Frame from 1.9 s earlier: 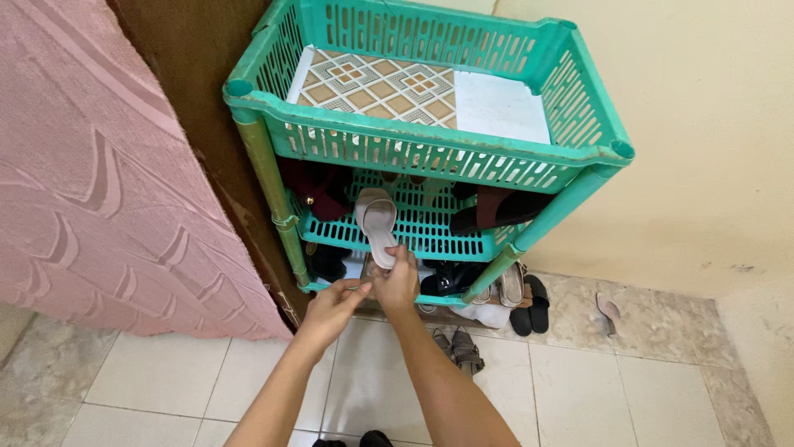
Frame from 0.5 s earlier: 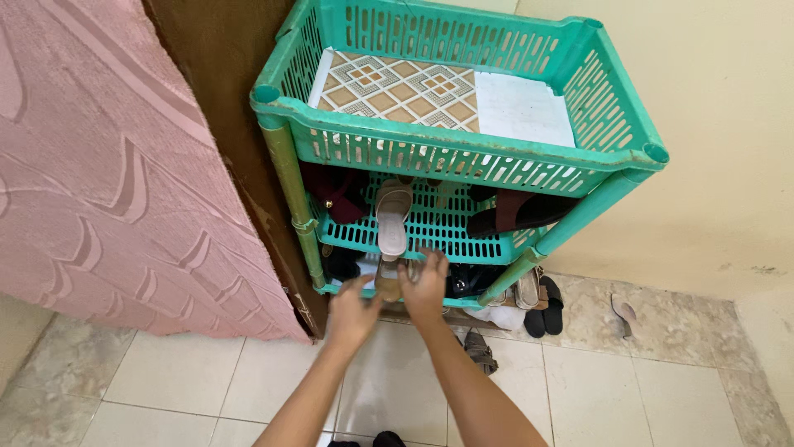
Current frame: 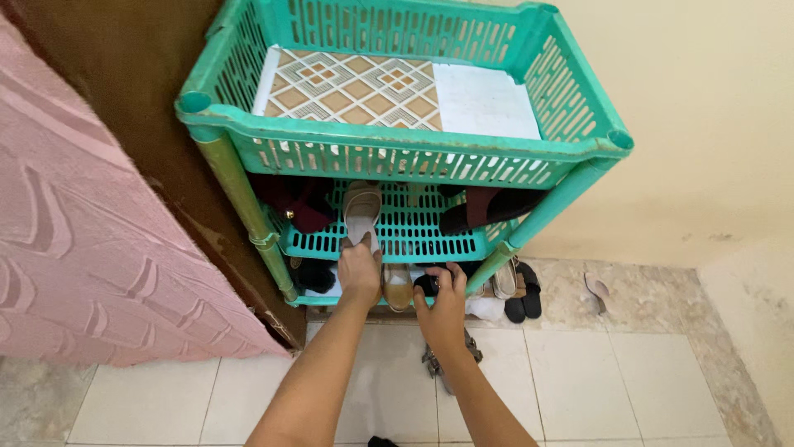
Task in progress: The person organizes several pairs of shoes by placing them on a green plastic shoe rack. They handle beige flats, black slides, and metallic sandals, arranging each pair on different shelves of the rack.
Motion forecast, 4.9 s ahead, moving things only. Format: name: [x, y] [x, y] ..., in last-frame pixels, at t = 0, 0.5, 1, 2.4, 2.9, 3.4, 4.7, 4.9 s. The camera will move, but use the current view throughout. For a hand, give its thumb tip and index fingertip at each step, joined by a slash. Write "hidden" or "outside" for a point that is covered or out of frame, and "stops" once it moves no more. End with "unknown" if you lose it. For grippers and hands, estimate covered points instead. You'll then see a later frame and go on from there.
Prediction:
pale pink heeled mule: [361, 219] [365, 221] [367, 218] [383, 244] [383, 244] [378, 240] [348, 251] [351, 259]
left hand: [378, 253]/[367, 231] [377, 263]/[367, 239] [379, 258]/[364, 233] [456, 342]/[432, 288] [501, 400]/[505, 378] [402, 308]/[384, 276] [360, 302]/[342, 270] [361, 311]/[343, 275]
right hand: [417, 287]/[431, 271] [423, 282]/[433, 267] [421, 286]/[427, 271] [499, 349]/[552, 302] [580, 383]/[582, 377] [503, 341]/[508, 310] [367, 180]/[372, 165] [367, 176]/[372, 162]

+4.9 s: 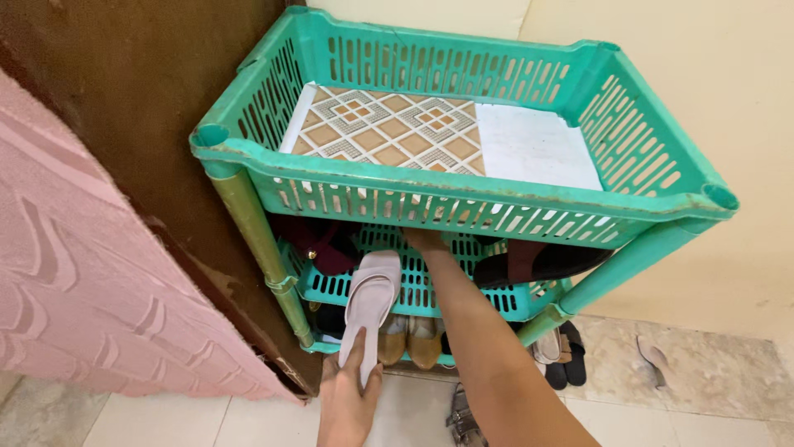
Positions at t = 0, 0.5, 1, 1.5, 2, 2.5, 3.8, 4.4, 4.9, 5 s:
pale pink heeled mule: [370, 307] [350, 329] [346, 352] [346, 354] [339, 365] [396, 382] [748, 311] [701, 173] [617, 116] [607, 117]
pair of beige flats: hidden [421, 248] [417, 255] [416, 267] [412, 266] [440, 278] stops
left hand: [376, 368]/[360, 324] [357, 401]/[340, 352] [353, 418]/[334, 374] [356, 420]/[336, 376] [349, 437]/[327, 394] outside/[371, 393] outside outside [717, 137]/[699, 93] [721, 136]/[704, 90]
right hand: [396, 212]/[402, 197] [409, 262]/[417, 246] [410, 267]/[415, 260] [428, 317]/[429, 289] [404, 310]/[405, 277] [441, 323]/[445, 298] outside/[793, 251] [728, 135]/[748, 93] [632, 95]/[644, 44] [625, 95]/[638, 46]

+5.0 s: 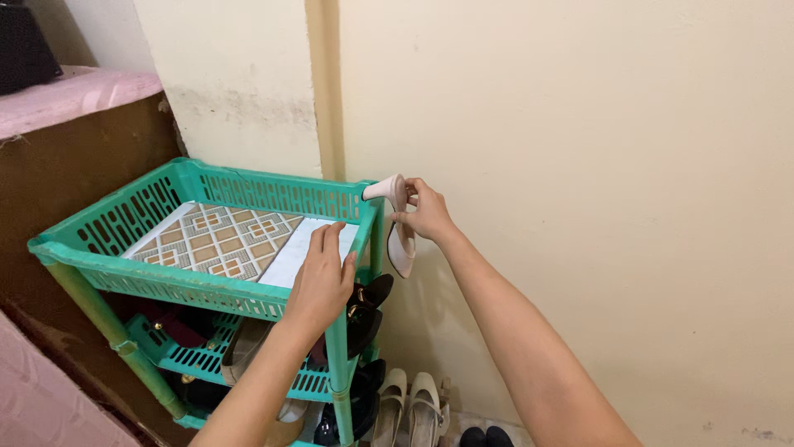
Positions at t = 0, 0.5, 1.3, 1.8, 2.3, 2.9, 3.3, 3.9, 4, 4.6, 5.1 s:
left hand: [353, 253]/[339, 223] [350, 256]/[339, 228] [350, 258]/[339, 230] [347, 255]/[337, 230] [349, 256]/[338, 229] [381, 327]/[388, 314] [473, 379]/[473, 337] outside/[700, 444] outside/[717, 445] outside/[675, 427] outside/[625, 444]
right hand: [391, 215]/[403, 182] [388, 223]/[395, 189] [386, 224]/[396, 189] [381, 222]/[395, 188] [386, 226]/[402, 186] [433, 300]/[444, 291] [484, 393]/[516, 337] outside outside outside outside

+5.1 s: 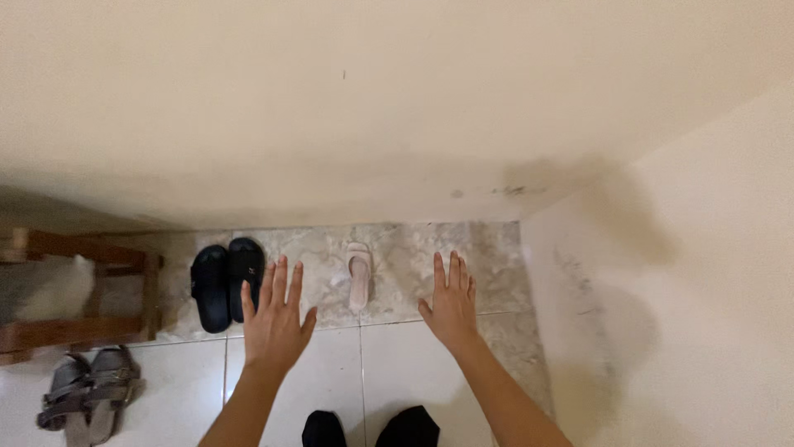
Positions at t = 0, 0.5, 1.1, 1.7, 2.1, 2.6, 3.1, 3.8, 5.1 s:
pale pink heeled mule: [359, 276] [359, 276] [370, 238] [343, 216] [314, 228] [263, 196] [290, 255] [324, 370] hidden
left hand: [314, 308]/[297, 262] [326, 291]/[320, 258] [338, 284]/[323, 254] [344, 193]/[332, 155] [357, 230]/[265, 92] [337, 240]/[153, 17] [287, 261]/[235, 159] outside/[242, 277] unknown
right hand: [421, 302]/[440, 254] [387, 296]/[400, 269] [378, 283]/[378, 242] [389, 354]/[371, 231] [417, 298]/[312, 224] [413, 267]/[331, 255] [505, 353]/[315, 169] [697, 273]/[477, 147] outside

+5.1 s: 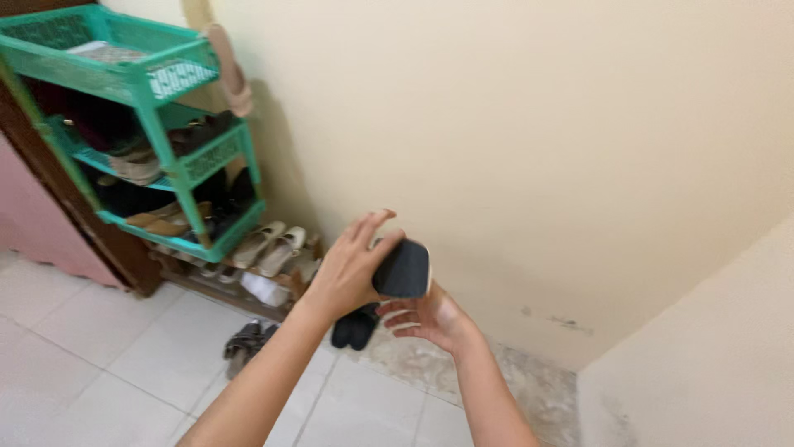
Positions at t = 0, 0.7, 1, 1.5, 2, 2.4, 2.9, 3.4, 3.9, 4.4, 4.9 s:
pale pink heeled mule: [231, 71] [231, 71] [231, 71] [231, 71] [231, 71] [231, 71] [231, 71] [250, 80] [252, 91] [254, 100] [252, 98]
pale pink heeled mule: [403, 269] [292, 271] [287, 199] [209, 98] [193, 96] [203, 109] [190, 100] [202, 106] [206, 104] [209, 110] [206, 113]
left hand: [392, 290]/[401, 234] [176, 292]/[213, 248] [104, 247]/[126, 197] [70, 118]/[43, 65] [135, 55]/[139, 34] [176, 68]/[181, 49] [178, 80]/[169, 47] [202, 86]/[177, 53] [207, 84]/[179, 56] [204, 87]/[176, 54] [206, 92]/[172, 59]
right hand: [422, 269]/[388, 294] [308, 238]/[286, 248] [272, 194]/[291, 188] [172, 101]/[205, 75] [188, 117]/[214, 90] [206, 127]/[230, 95] [249, 111]/[254, 87] [252, 89]/[250, 42] [243, 75]/[227, 36] [244, 74]/[230, 45] [245, 75]/[230, 44]

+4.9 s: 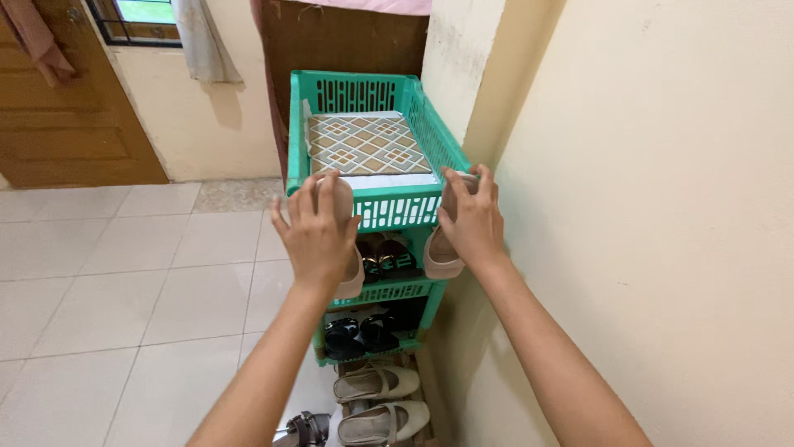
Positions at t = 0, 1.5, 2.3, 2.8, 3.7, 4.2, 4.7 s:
pale pink heeled mule: [440, 236] [443, 230] [454, 221] [454, 221] [436, 222] [420, 224] [420, 227]
pale pink heeled mule: [346, 240] [365, 238] [357, 234] [357, 234] [358, 224] [379, 225] [380, 226]
left hand: [359, 219]/[333, 173] [375, 204]/[360, 167] [331, 289]/[335, 273] [341, 290]/[342, 279] [376, 220]/[329, 166] [391, 216]/[354, 160] [394, 219]/[355, 162]
right hand: [441, 213]/[447, 170] [435, 203]/[445, 167] [403, 273]/[403, 259] [407, 276]/[411, 274] [426, 220]/[477, 170] [411, 222]/[460, 171] [415, 224]/[459, 164]

